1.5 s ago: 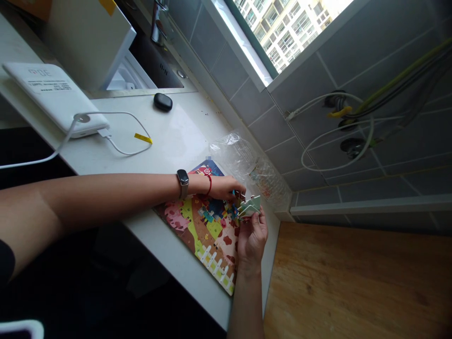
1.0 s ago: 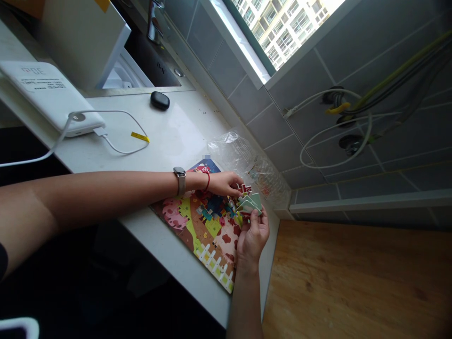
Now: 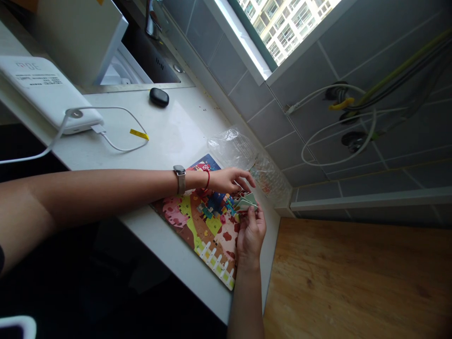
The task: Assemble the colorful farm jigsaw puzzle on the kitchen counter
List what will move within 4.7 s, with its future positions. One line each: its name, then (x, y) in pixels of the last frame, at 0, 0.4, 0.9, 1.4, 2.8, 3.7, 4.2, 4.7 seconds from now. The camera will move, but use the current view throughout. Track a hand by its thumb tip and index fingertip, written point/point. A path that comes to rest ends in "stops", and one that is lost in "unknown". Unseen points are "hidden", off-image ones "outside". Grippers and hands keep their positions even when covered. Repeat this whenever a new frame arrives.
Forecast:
stack of green-backed puzzle pieces: (247, 202) (246, 202) (251, 204) (254, 208) (251, 205) stops
red barn puzzle pieces: hidden hidden (205, 183) (205, 180) (206, 188) (195, 183) (201, 187) (208, 186)
left hand: (237, 192)/(254, 188) (241, 181)/(248, 168) (178, 199)/(219, 178) (190, 190)/(214, 174) (212, 185)/(214, 178) (201, 180)/(200, 181) (205, 189)/(212, 184) (197, 192)/(216, 183)
right hand: (252, 204)/(253, 200) (251, 205)/(252, 200) (259, 208)/(255, 199) (262, 210)/(258, 201) (258, 208)/(253, 199) (254, 205)/(251, 198) stops

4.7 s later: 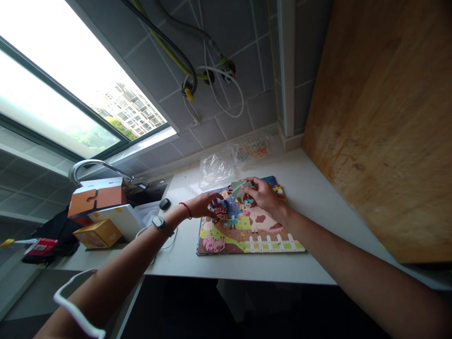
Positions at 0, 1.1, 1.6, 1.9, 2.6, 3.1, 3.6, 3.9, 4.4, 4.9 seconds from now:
red barn puzzle pieces: (218, 209) (205, 218) (205, 217) (203, 218) (202, 217) (205, 234) (210, 231) (209, 232) (208, 234) (206, 235)
left hand: (216, 220)/(223, 201) (204, 221)/(206, 213) (204, 219)/(205, 211) (203, 220)/(206, 213) (201, 220)/(200, 215) (203, 244)/(206, 234) (207, 247)/(215, 218) (206, 247)/(215, 220) (205, 246)/(208, 225) (205, 246)/(206, 230)

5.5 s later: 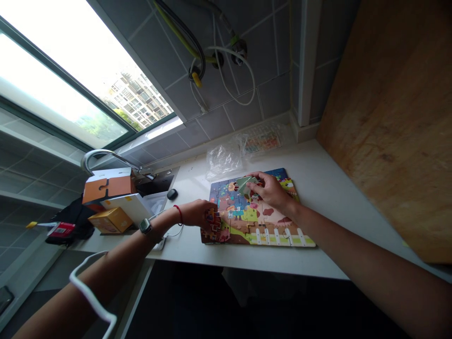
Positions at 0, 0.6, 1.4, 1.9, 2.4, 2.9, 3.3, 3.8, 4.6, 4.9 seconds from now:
red barn puzzle pieces: (211, 225) (215, 218) (225, 222) (227, 223) (225, 224) (225, 224) (222, 223) (221, 216) (222, 217) (232, 187)
left hand: (209, 232)/(212, 217) (214, 226)/(216, 211) (227, 235)/(231, 210) (227, 236)/(228, 209) (222, 226)/(225, 213) (220, 226)/(223, 212) (221, 226)/(220, 211) (220, 220)/(219, 205) (218, 220)/(220, 207) (232, 192)/(228, 183)

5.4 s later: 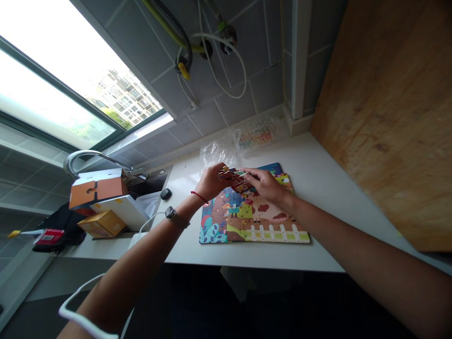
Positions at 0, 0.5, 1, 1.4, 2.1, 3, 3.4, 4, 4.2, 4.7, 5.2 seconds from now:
left hand: (233, 182)/(227, 177) (232, 182)/(228, 177) (229, 182)/(218, 178) unknown
right hand: (241, 175)/(236, 170) (236, 188)/(235, 174) (239, 186)/(236, 172) (241, 185)/(239, 171) (244, 185)/(241, 171) (245, 181)/(242, 168) (246, 179)/(243, 167) (249, 176)/(245, 164) (249, 175)/(246, 162) (244, 178)/(244, 164) (245, 175)/(247, 167)

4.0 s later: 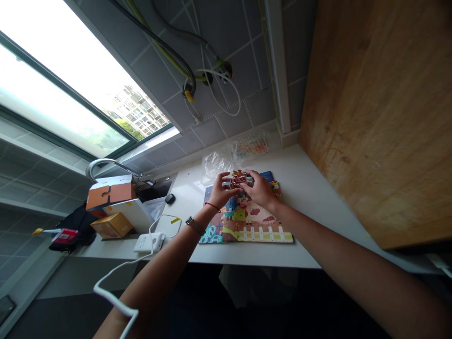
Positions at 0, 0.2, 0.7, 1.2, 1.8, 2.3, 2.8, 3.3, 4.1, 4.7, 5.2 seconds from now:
stack of green-backed puzzle pieces: (241, 179) (241, 181) (239, 182) (238, 179) (231, 183) (230, 187) (234, 193) (230, 188) (233, 190) (242, 175) (277, 161)
left hand: (243, 191)/(230, 175) (245, 190)/(232, 178) (243, 188)/(234, 180) (234, 189)/(229, 175) (232, 187)/(226, 180) (232, 188)/(223, 176) (239, 199)/(233, 177) (233, 195)/(225, 172) (240, 199)/(231, 175) (237, 195)/(230, 175) (239, 197)/(239, 190)
right hand: (242, 183)/(239, 172) (243, 182)/(240, 171) (239, 185)/(239, 172) (239, 182)/(241, 175) (233, 189)/(235, 180) (230, 194)/(232, 180) (232, 202)/(233, 182) (232, 194)/(236, 179) (235, 198)/(233, 176) (242, 179)/(249, 160) (274, 156)/(283, 147)

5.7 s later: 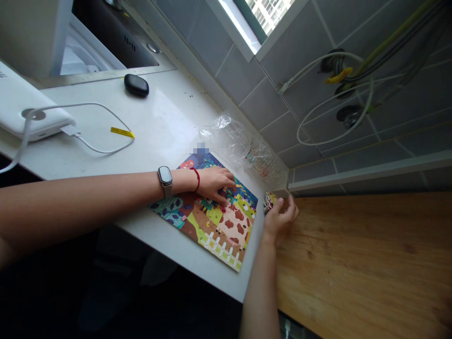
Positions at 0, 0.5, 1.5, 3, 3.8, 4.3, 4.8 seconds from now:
cow and fence puzzle section: (229, 227) (230, 230) (227, 228) (223, 221) (222, 223) (223, 222) (225, 217)
left hand: (227, 204)/(234, 194) (226, 182)/(232, 186) (230, 187)/(231, 187) (230, 194)/(233, 189) (225, 197)/(234, 192) (224, 195)/(237, 194) (226, 203)/(244, 182)
right hand: (281, 199)/(286, 194) (234, 212)/(243, 195) (232, 209)/(243, 198) (244, 192)/(242, 191) (226, 209)/(236, 201) (231, 206)/(234, 203) (235, 201)/(237, 198)

